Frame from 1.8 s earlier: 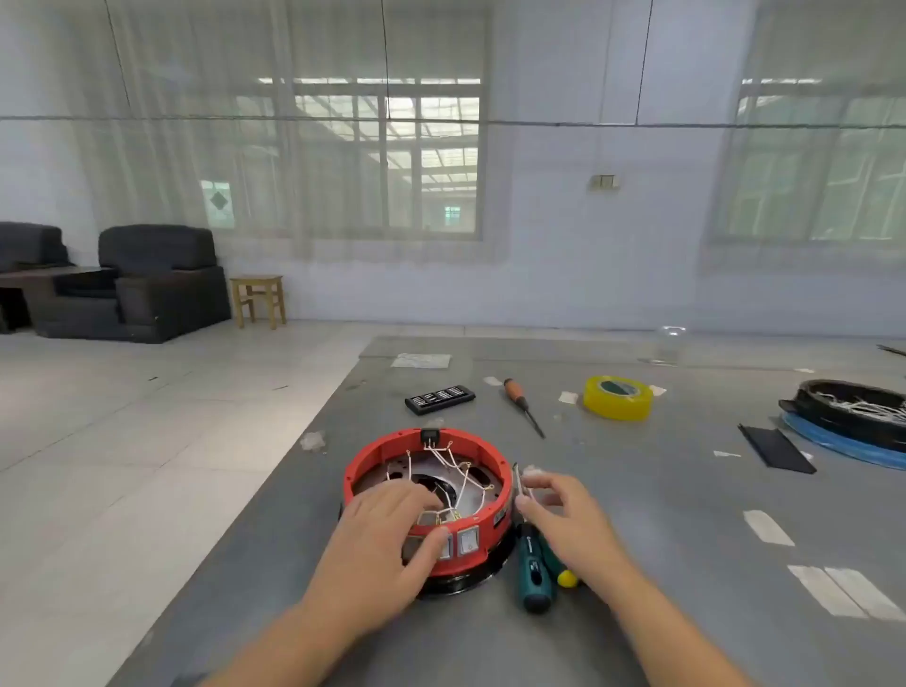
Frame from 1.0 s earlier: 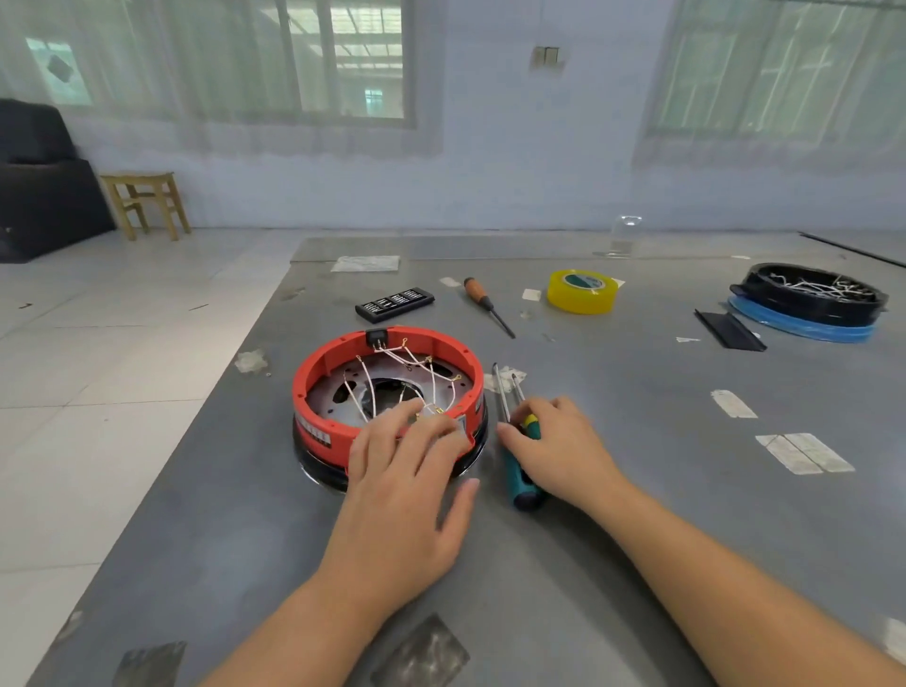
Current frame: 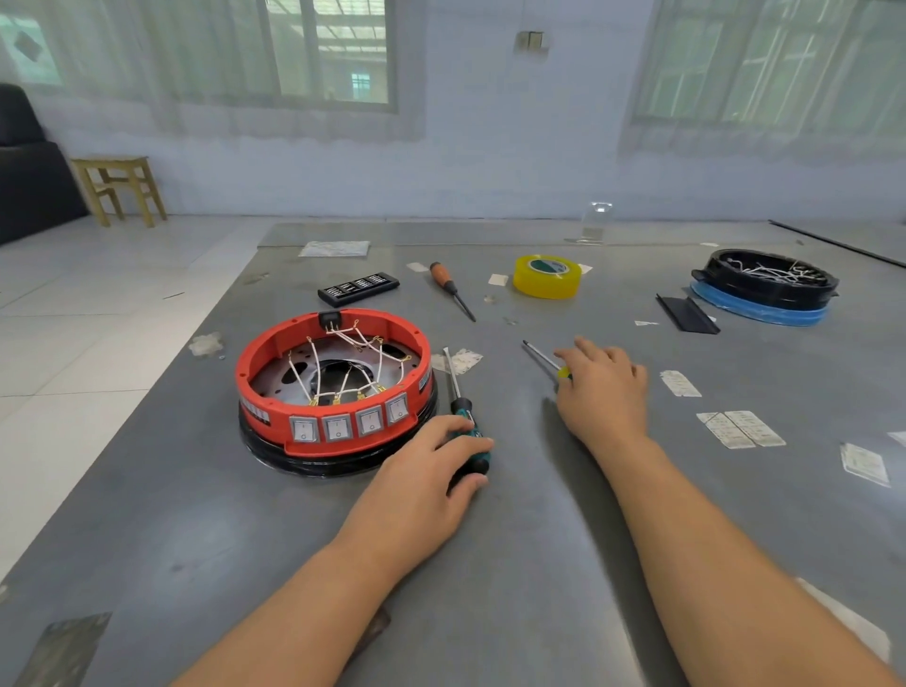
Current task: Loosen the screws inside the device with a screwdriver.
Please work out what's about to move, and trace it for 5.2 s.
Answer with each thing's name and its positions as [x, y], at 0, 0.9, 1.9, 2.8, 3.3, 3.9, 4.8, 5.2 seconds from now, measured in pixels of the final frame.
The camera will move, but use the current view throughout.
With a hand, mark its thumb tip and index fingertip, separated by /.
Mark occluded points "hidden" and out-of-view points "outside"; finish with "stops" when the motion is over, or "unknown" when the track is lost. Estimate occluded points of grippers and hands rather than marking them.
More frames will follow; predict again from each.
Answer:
red and black round device with wires: [335, 388] [335, 388] [333, 384] [336, 330] [369, 313] [364, 296] [342, 301] [281, 293]
long teal-handled screwdriver: [462, 408] [478, 385] [455, 393] [452, 403] [467, 390] [459, 377] [434, 408] [447, 374]
left hand: [481, 472]/[490, 434] [376, 408]/[373, 385] [369, 413]/[352, 408] [358, 413]/[341, 393] [379, 411]/[316, 356] [368, 389]/[379, 379] [359, 380]/[362, 379] [309, 360]/[310, 353]
right hand: [571, 375]/[559, 352] [479, 393]/[464, 382] [406, 356]/[429, 392] [394, 365]/[411, 385] [420, 369]/[433, 377] [406, 358]/[426, 366] [389, 373]/[410, 376] [415, 373]/[413, 368]

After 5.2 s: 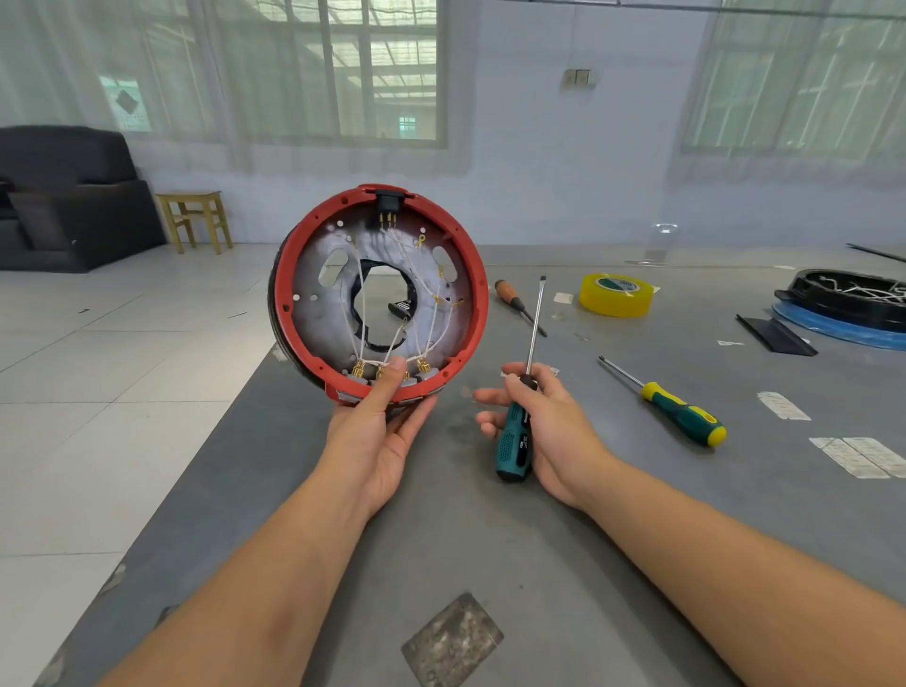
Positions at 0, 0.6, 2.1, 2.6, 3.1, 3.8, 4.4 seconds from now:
red and black round device with wires: [379, 295] [365, 293] [378, 299] [367, 299] [325, 299] [351, 297] [382, 293]
long teal-handled screwdriver: [527, 385] [524, 378] [519, 406] [514, 411] [489, 418] [518, 400] [526, 397]
left hand: [406, 361]/[399, 357] [392, 359]/[387, 355] [386, 381]/[342, 364] [383, 380]/[339, 364] [365, 371]/[328, 368] [368, 374]/[345, 365] [370, 370]/[358, 359]
right hand: [504, 380]/[500, 375] [526, 378]/[516, 388] [525, 400]/[520, 404] [516, 406]/[512, 407] [492, 417]/[503, 429] [517, 395]/[510, 395] [527, 393]/[511, 391]

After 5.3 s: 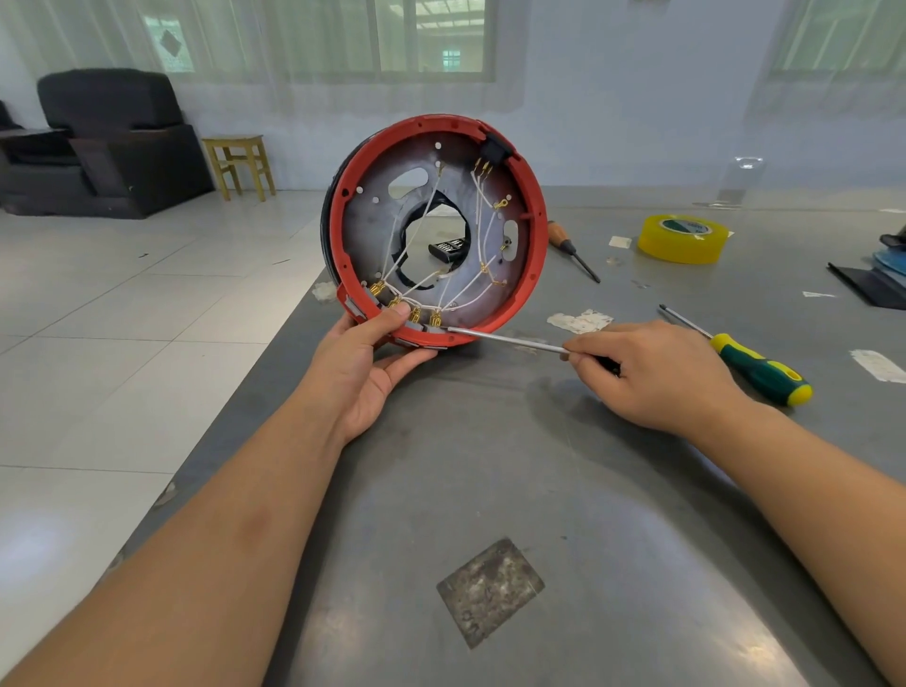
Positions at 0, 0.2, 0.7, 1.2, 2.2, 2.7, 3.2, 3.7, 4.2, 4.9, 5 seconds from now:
red and black round device with wires: [435, 232] [428, 230] [411, 223] [424, 226] [393, 226] [397, 230] [393, 231] [378, 228] [358, 225] stops
long teal-handled screwdriver: [576, 354] [573, 353] [564, 352] [573, 351] [560, 354] [550, 363] [557, 362] [546, 366] [529, 383] [548, 378] [549, 379]
left hand: [409, 316]/[403, 308] [408, 316]/[401, 309] [401, 312]/[398, 309] [406, 316]/[398, 309] [409, 316]/[369, 307] [416, 322]/[368, 310] [418, 324]/[368, 313] [416, 322]/[366, 307] [405, 311]/[358, 306] [407, 312]/[365, 309] [407, 313]/[369, 307]
right hand: [576, 351]/[559, 348] [569, 353]/[553, 347] [563, 350]/[551, 348] [575, 348]/[563, 348] [564, 350]/[558, 351] [551, 363]/[533, 344] [561, 360]/[539, 338] [546, 373]/[532, 347] [519, 390]/[505, 352] [531, 378]/[510, 344] [531, 379]/[510, 344]

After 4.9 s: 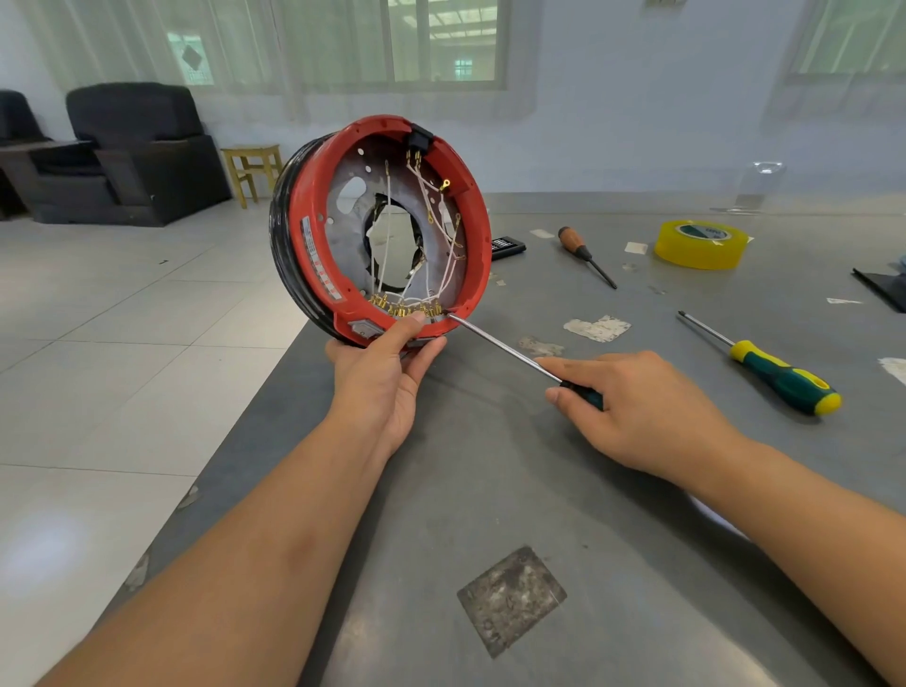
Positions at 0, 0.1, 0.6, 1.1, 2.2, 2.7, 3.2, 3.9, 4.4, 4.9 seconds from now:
red and black round device with wires: [381, 231] [381, 231] [383, 228] [370, 230] [398, 239] [463, 251] [511, 246] [479, 248] [490, 236] [487, 249]
long teal-handled screwdriver: [566, 384] [568, 385] [569, 386] [555, 393] [584, 375] [596, 353] [572, 390] [573, 379] [578, 376] [579, 372]
left hand: [424, 317]/[382, 314] [425, 318]/[386, 313] [426, 322]/[385, 312] [424, 322]/[381, 315] [418, 306]/[395, 316] [446, 290]/[406, 327] [474, 299]/[453, 331] [428, 319]/[434, 353] [462, 313]/[453, 363] [460, 315]/[451, 366]
right hand: [550, 384]/[528, 349] [550, 385]/[528, 350] [552, 385]/[532, 357] [538, 393]/[520, 370] [570, 373]/[550, 352] [577, 322]/[580, 348] [557, 335]/[558, 338] [546, 292]/[551, 324] [556, 288]/[553, 323] [556, 296]/[550, 327]

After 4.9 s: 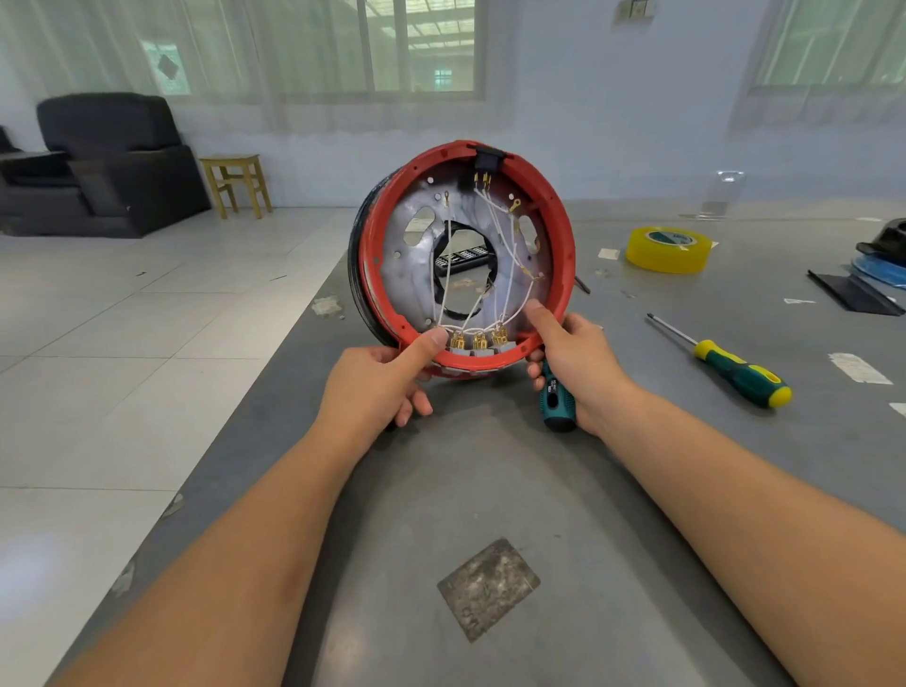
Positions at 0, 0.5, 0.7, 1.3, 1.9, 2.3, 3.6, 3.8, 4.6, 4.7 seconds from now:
red and black round device with wires: [463, 259] [462, 256] [428, 253] [408, 250] [408, 248] [405, 247] [391, 248] stops
long teal-handled screwdriver: [553, 374] [557, 359] [556, 346] [564, 359] [571, 365] [574, 364] [558, 368] [566, 367] [559, 377] [557, 377]
left hand: [437, 322]/[430, 371] [437, 322]/[421, 376] [411, 315]/[394, 364] [397, 310]/[371, 373] [394, 310]/[369, 370] [394, 311]/[373, 368] [374, 305]/[367, 366] [376, 307]/[365, 373] [381, 309]/[371, 371] [378, 308]/[374, 366]
right hand: [530, 302]/[525, 332] [542, 333]/[543, 336] [542, 324]/[539, 325] [555, 367]/[552, 362] [565, 371]/[550, 364] [567, 371]/[555, 367] [549, 372]/[538, 371] [559, 373]/[545, 369] [547, 381]/[536, 375] [545, 380]/[534, 376]

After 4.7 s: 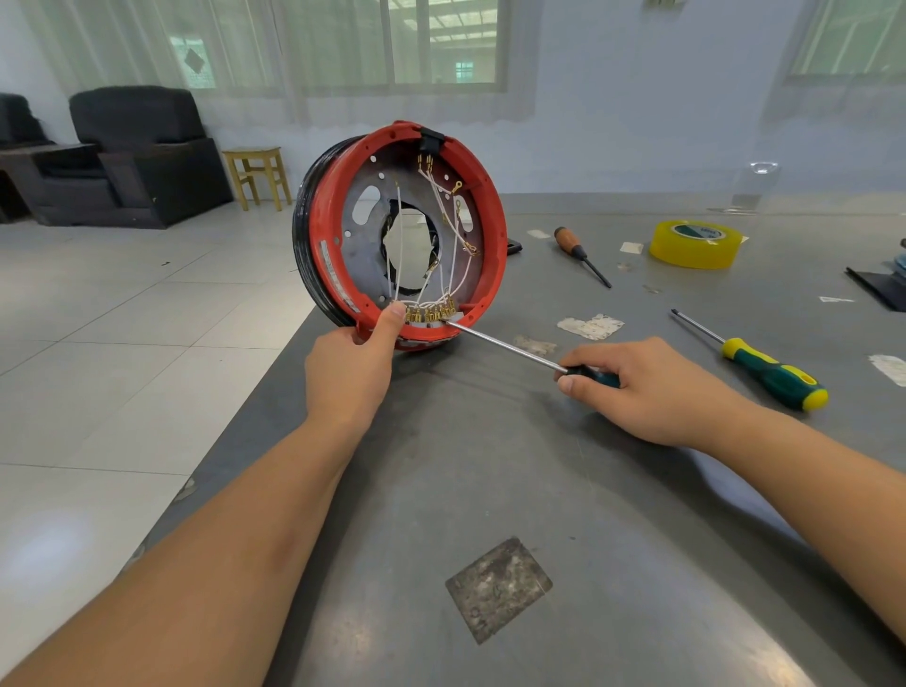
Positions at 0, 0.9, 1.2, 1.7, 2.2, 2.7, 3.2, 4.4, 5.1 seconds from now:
red and black round device with wires: [401, 235] [400, 233] [395, 231] [405, 233] [419, 233] [432, 235] [426, 236] [419, 237] [407, 237]
left hand: [392, 298]/[386, 356] [388, 295]/[388, 352] [385, 295]/[389, 350] [387, 295]/[382, 361] [394, 298]/[389, 355] [402, 300]/[397, 341] [404, 304]/[397, 342] [392, 298]/[380, 364] [383, 292]/[384, 346]
right hand: [563, 375]/[551, 371] [551, 369]/[540, 390] [552, 370]/[542, 379] [563, 376]/[549, 367] [561, 380]/[546, 365] [562, 376]/[551, 380] [555, 377]/[546, 384] [542, 373]/[533, 390] [551, 376]/[535, 372]

